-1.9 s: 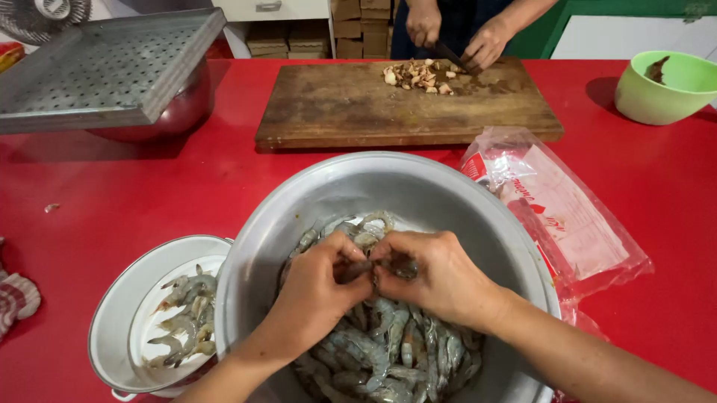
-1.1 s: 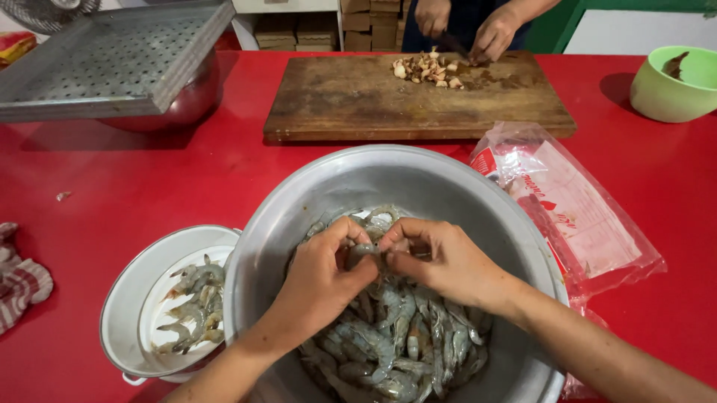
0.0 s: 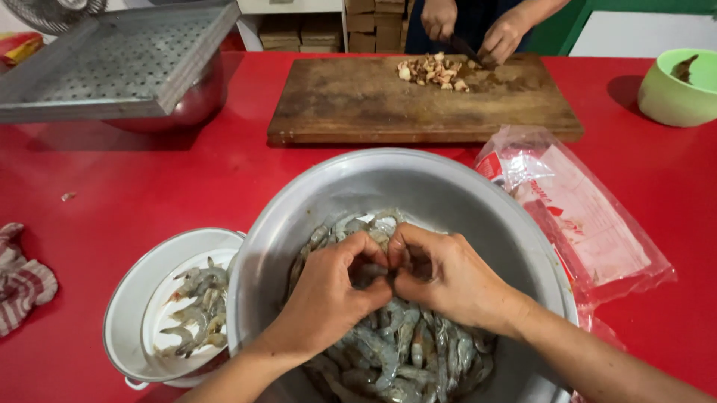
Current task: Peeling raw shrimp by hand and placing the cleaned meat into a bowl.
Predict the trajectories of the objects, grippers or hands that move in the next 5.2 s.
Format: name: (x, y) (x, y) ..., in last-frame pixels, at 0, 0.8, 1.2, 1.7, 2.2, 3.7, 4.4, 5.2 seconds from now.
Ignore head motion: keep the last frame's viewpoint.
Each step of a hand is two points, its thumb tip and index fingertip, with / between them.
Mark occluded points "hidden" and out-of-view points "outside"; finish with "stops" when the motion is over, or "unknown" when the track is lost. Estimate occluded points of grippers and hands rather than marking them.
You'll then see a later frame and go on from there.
raw grey shrimp: (374, 271) (371, 264) (365, 263) (370, 255) (371, 253) (374, 244) (372, 258) (378, 258)
left hand: (385, 289)/(388, 274) (382, 283)/(383, 268) (382, 279)/(376, 270) (371, 254)/(375, 245) (360, 266)/(371, 248) (369, 263)/(372, 273) (368, 262)/(380, 278) (375, 256)/(391, 261)
right hand: (405, 281)/(402, 272) (405, 273)/(398, 265) (409, 271)/(403, 262) (481, 208)/(448, 203) (604, 291)/(597, 287) (379, 277)/(391, 267) (376, 269)/(387, 266) (395, 255)/(390, 250)

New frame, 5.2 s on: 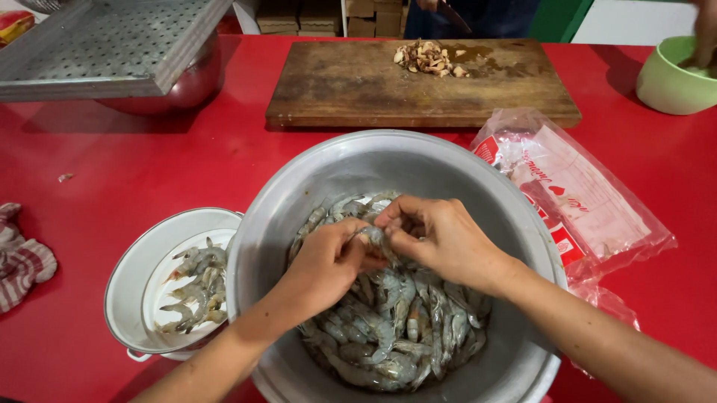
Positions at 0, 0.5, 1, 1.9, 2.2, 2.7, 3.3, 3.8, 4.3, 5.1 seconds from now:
raw grey shrimp: (374, 238) (375, 238) (374, 238) (373, 223) (378, 229) (377, 225) (371, 229) (360, 227) (371, 216) (384, 217)
left hand: (371, 237)/(387, 242) (380, 241)/(387, 247) (369, 250)/(372, 264) (367, 234)/(367, 244) (372, 229)/(365, 240) (359, 214)/(350, 215) (383, 230)/(379, 241) (364, 210)/(376, 216) (369, 212)/(378, 218) (377, 227)/(367, 249)
right hand: (391, 235)/(386, 231) (388, 232)/(381, 229) (375, 261)/(389, 247) (387, 238)/(379, 217) (394, 239)/(379, 226) (392, 233)/(390, 220) (390, 240)/(385, 227) (398, 233)/(390, 229) (382, 246)/(372, 227) (391, 229)/(376, 224)

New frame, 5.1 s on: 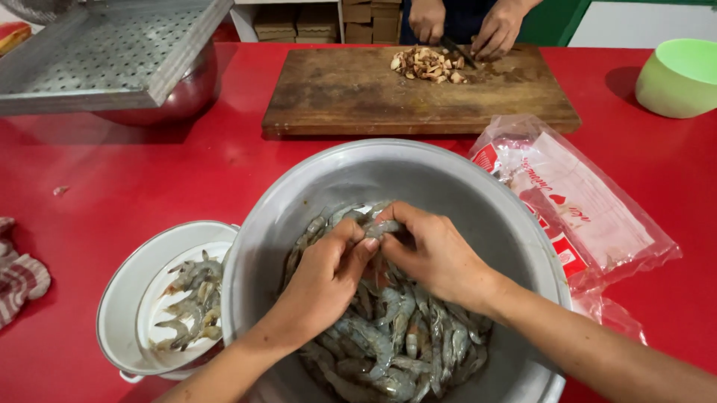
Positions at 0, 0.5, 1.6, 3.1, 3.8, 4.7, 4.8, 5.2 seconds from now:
raw grey shrimp: (382, 228) (393, 234) (374, 232) (377, 241) (380, 251) (382, 243) (382, 245) (376, 239)
left hand: (375, 240)/(364, 262) (385, 245)/(377, 264) (376, 239)/(389, 248) (369, 260)/(369, 279) (361, 269)/(359, 268) (372, 240)/(363, 263) (373, 241)/(365, 262) (361, 229)/(367, 255)
right hand: (390, 241)/(374, 235) (389, 247)/(382, 245) (375, 258)/(371, 251) (382, 267)/(393, 259) (394, 254)/(386, 261) (396, 240)/(385, 225) (392, 239)/(400, 230) (394, 232)/(383, 231)

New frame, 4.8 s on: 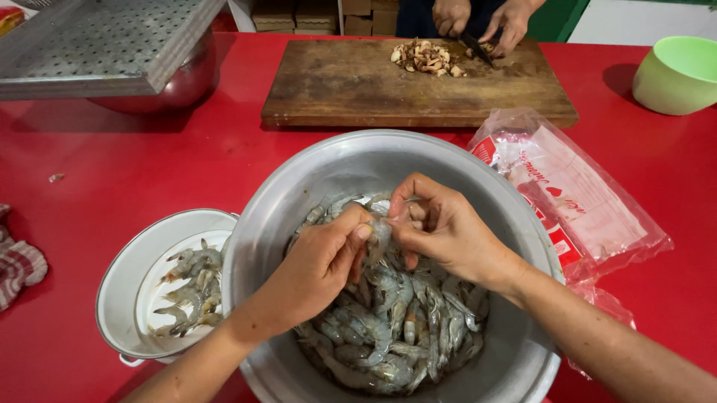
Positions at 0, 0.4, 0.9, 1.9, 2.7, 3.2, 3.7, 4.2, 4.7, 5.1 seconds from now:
raw grey shrimp: (379, 233) (373, 227) (385, 223) (378, 201) (381, 206) (379, 225) (377, 217) (359, 221) (210, 250) (148, 262)
left hand: (370, 228)/(362, 250) (358, 217)/(364, 242) (371, 237)/(368, 247) (367, 218)/(374, 231) (373, 218)/(376, 212) (374, 236)/(369, 228) (375, 236)/(370, 233) (356, 203)/(357, 205) (176, 202)/(173, 187) (137, 255)/(132, 243)
right hand: (389, 228)/(396, 219) (391, 220)/(380, 220) (383, 233)/(379, 222) (383, 209)/(384, 216) (374, 213)/(378, 221) (381, 239)/(381, 242) (389, 231)/(385, 238) (396, 221)/(385, 214) (670, 214)/(655, 230) (587, 249)/(563, 215)

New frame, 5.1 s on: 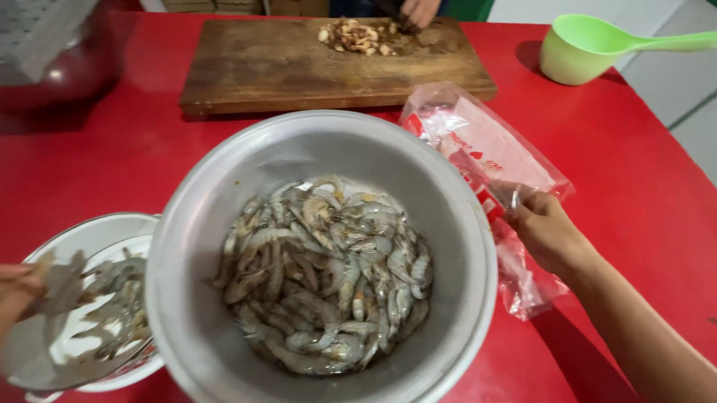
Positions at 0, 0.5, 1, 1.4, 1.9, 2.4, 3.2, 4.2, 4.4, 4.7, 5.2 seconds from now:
raw grey shrimp: hidden hidden hidden hidden (313, 203) (328, 200) (312, 202) (311, 213) (314, 212) (308, 205) (309, 206)
left hand: (39, 283)/(30, 270) (187, 247)/(185, 235) (409, 265)/(381, 269) (387, 262)/(373, 271) (320, 206)/(318, 203) (322, 199)/(325, 196) (324, 201)/(324, 200) (323, 213)/(322, 204) (328, 215)/(329, 204) (315, 206)/(314, 191) (313, 208)/(317, 196)
right hand: (509, 216)/(488, 187) (509, 226)/(487, 185) (607, 242)/(584, 219) (463, 243)/(432, 226) (325, 212)/(344, 209) (338, 188)/(344, 206) (330, 204)/(336, 194) (325, 217)/(333, 205) (327, 218)/(338, 206) (331, 194)/(326, 192) (328, 211)/(331, 199)

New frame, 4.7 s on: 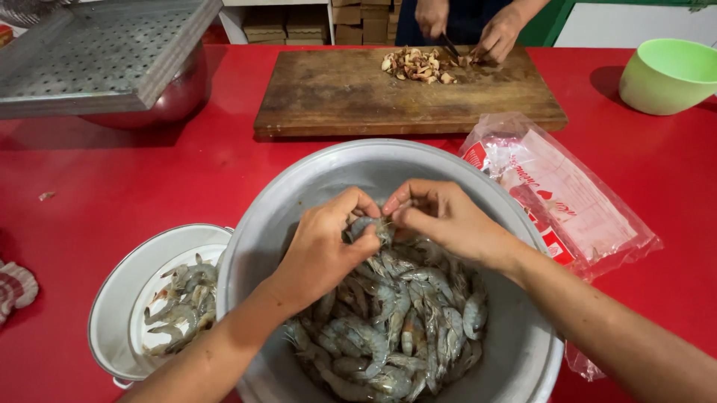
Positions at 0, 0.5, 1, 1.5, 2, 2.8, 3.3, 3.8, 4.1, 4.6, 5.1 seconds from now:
raw grey shrimp: (367, 227) (369, 229) (374, 233) (370, 230) (373, 227) (370, 226) (370, 227) (370, 235) (369, 232) (380, 232) (384, 231)
left hand: (375, 230)/(375, 215) (373, 231)/(378, 220) (379, 236)/(382, 224) (372, 231)/(377, 218) (375, 231)/(377, 222) (382, 228)/(379, 217) (371, 230)/(373, 213) (363, 235)/(369, 226) (363, 243)/(367, 221) (377, 235)/(377, 247) (375, 236)/(386, 238)
right hand: (391, 219)/(385, 215) (386, 234)/(389, 223) (393, 234)/(394, 226) (388, 237)/(393, 222) (392, 230)/(396, 212) (393, 223)/(395, 208) (398, 207)/(394, 201) (628, 243)/(592, 237) (598, 285)/(601, 268) (658, 276)/(677, 261) (409, 226)/(393, 215)

